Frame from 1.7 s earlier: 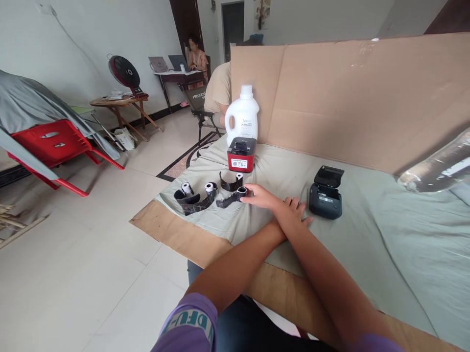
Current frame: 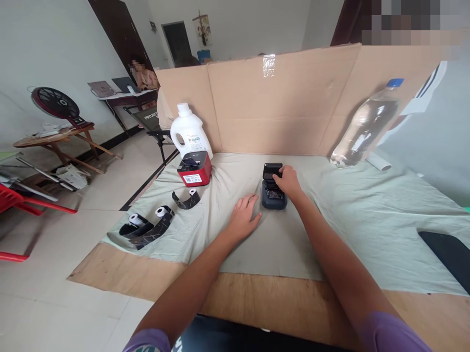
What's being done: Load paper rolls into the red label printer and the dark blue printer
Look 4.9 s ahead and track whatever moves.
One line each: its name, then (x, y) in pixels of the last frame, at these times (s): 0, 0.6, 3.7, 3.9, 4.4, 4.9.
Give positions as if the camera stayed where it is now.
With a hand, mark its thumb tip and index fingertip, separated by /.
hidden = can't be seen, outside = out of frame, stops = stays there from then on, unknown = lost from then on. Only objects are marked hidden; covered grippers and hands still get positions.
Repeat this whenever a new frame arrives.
red label printer: (195, 169) (195, 169) (199, 167) (223, 160) (277, 182) (275, 186)
dark blue printer: (274, 192) (275, 195) (348, 179) stops
left hand: (261, 213)/(261, 197) (269, 216)/(276, 202) (185, 167)/(186, 162) (211, 159)/(214, 151) (265, 193)/(261, 177) (263, 195)/(258, 180)
right hand: (275, 175)/(278, 170) (277, 184)/(273, 184) (193, 174)/(211, 155) (219, 166)/(240, 150) (275, 195)/(296, 169) (272, 199)/(293, 176)

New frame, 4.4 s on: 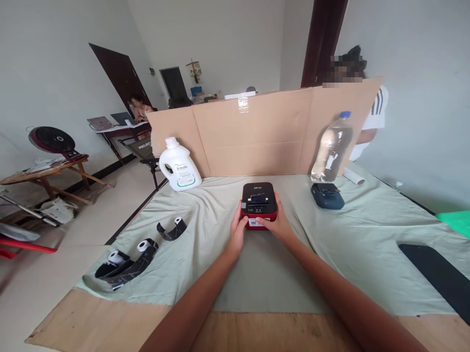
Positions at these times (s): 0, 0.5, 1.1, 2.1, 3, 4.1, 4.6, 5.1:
red label printer: (258, 205) (257, 206) (256, 202) (257, 206) (255, 211) (254, 216) (256, 231) (257, 230)
left hand: (246, 217)/(242, 202) (245, 220)/(240, 204) (245, 221)/(240, 205) (248, 224)/(241, 207) (250, 224)/(241, 205) (249, 229)/(241, 208) (250, 240)/(242, 216) (243, 235)/(243, 222)
right hand: (256, 219)/(274, 191) (254, 223)/(273, 198) (255, 224)/(270, 200) (258, 224)/(270, 200) (257, 223)/(271, 199) (257, 226)/(271, 200) (260, 238)/(272, 209) (269, 230)/(270, 213)

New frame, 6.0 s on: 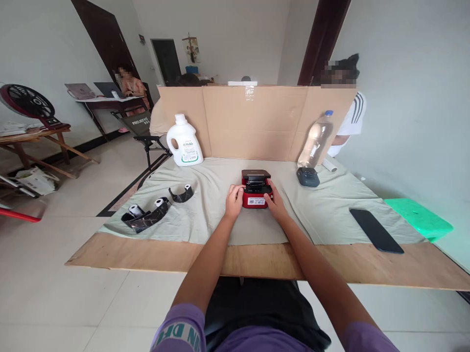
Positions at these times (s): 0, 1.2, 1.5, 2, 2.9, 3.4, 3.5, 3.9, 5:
red label printer: (256, 192) (250, 187) (250, 186) (246, 186) (248, 184) (253, 183) (255, 181) (256, 182) (257, 185)
paper roll with black strip: (188, 191) (188, 191) (188, 191) (188, 191) (194, 180) (257, 179) (255, 181) (254, 182) hidden
paper roll with black strip: hidden (257, 172) (216, 177) (200, 195) stops
left hand: (241, 188)/(246, 188) (240, 186)/(246, 185) (241, 187)/(246, 186) (242, 187)/(247, 185) (241, 187)/(247, 185) (254, 196)/(253, 185) (254, 198)/(257, 191) (252, 198)/(258, 191) (249, 192)/(252, 184)
right hand: (265, 194)/(268, 180) (251, 172)/(253, 170) (217, 179)/(214, 173) (203, 199)/(198, 193) (195, 177)/(191, 169) (258, 179)/(251, 175) (256, 180)/(249, 177) (255, 183)/(249, 179) unknown

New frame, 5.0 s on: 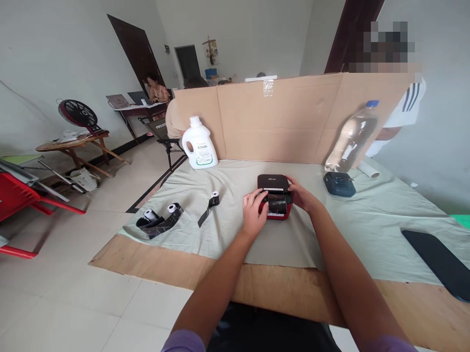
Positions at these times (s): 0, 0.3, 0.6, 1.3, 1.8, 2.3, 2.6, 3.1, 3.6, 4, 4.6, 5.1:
red label printer: (275, 197) (274, 196) (273, 198) (273, 197) (273, 197) (255, 183) (211, 166) (204, 172) stops
dark blue printer: (339, 184) (339, 184) (339, 184) (339, 184) (339, 184) (339, 184) (339, 184) (339, 184) (337, 182) (337, 182) (272, 188) (271, 193)
left hand: (265, 202)/(268, 193) (260, 198)/(264, 191) (258, 199)/(263, 192) (259, 198)/(262, 190) (261, 200)/(259, 189) (240, 187)/(243, 176) (199, 169)/(202, 164) (193, 170)/(193, 167) (276, 241)/(283, 225) (285, 260)/(294, 240) (287, 265)/(293, 242) (288, 264)/(294, 241)

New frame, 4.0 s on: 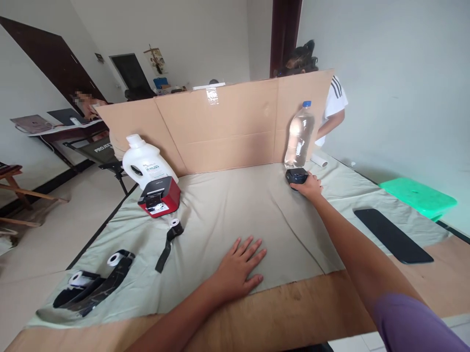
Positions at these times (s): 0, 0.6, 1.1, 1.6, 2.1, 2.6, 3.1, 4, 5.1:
dark blue printer: (297, 177) (239, 198) (239, 203) stops
left hand: (262, 280)/(268, 252) (265, 286)/(268, 255) (266, 285)/(268, 254) (244, 247)/(249, 248) (233, 233)/(236, 230) (232, 202)/(229, 203) (231, 203)/(229, 207) unknown
right hand: (290, 185)/(307, 173) (233, 209)/(248, 192) (231, 217)/(248, 195) (231, 217)/(246, 195) (233, 218)/(248, 196) stops

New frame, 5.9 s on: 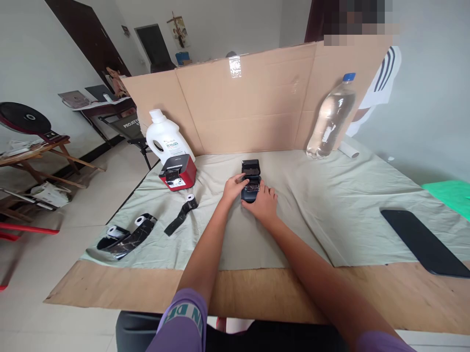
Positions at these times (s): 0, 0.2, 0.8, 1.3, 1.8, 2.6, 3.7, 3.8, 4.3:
paper roll with black strip: (252, 180) (254, 179) (254, 175) (157, 191) (175, 207) (170, 206) stops
paper roll with black strip: (191, 202) (191, 202) (191, 202) (191, 202) (191, 202) (236, 183) (249, 183) stops
left hand: (248, 179)/(245, 174) (250, 181)/(250, 177) (252, 181)/(253, 175) (166, 194)/(157, 189) (176, 198)/(169, 193) (235, 176)/(229, 175) (243, 184)/(248, 182) (244, 184)/(248, 182) (246, 202)/(252, 189)
right hand: (244, 199)/(262, 181) (244, 199)/(262, 181) (244, 199)/(262, 181) (243, 199)/(262, 181) (243, 199)/(262, 181) (253, 179)/(255, 171) (253, 180)/(248, 177) (253, 179)/(249, 177) (260, 171)/(260, 155)

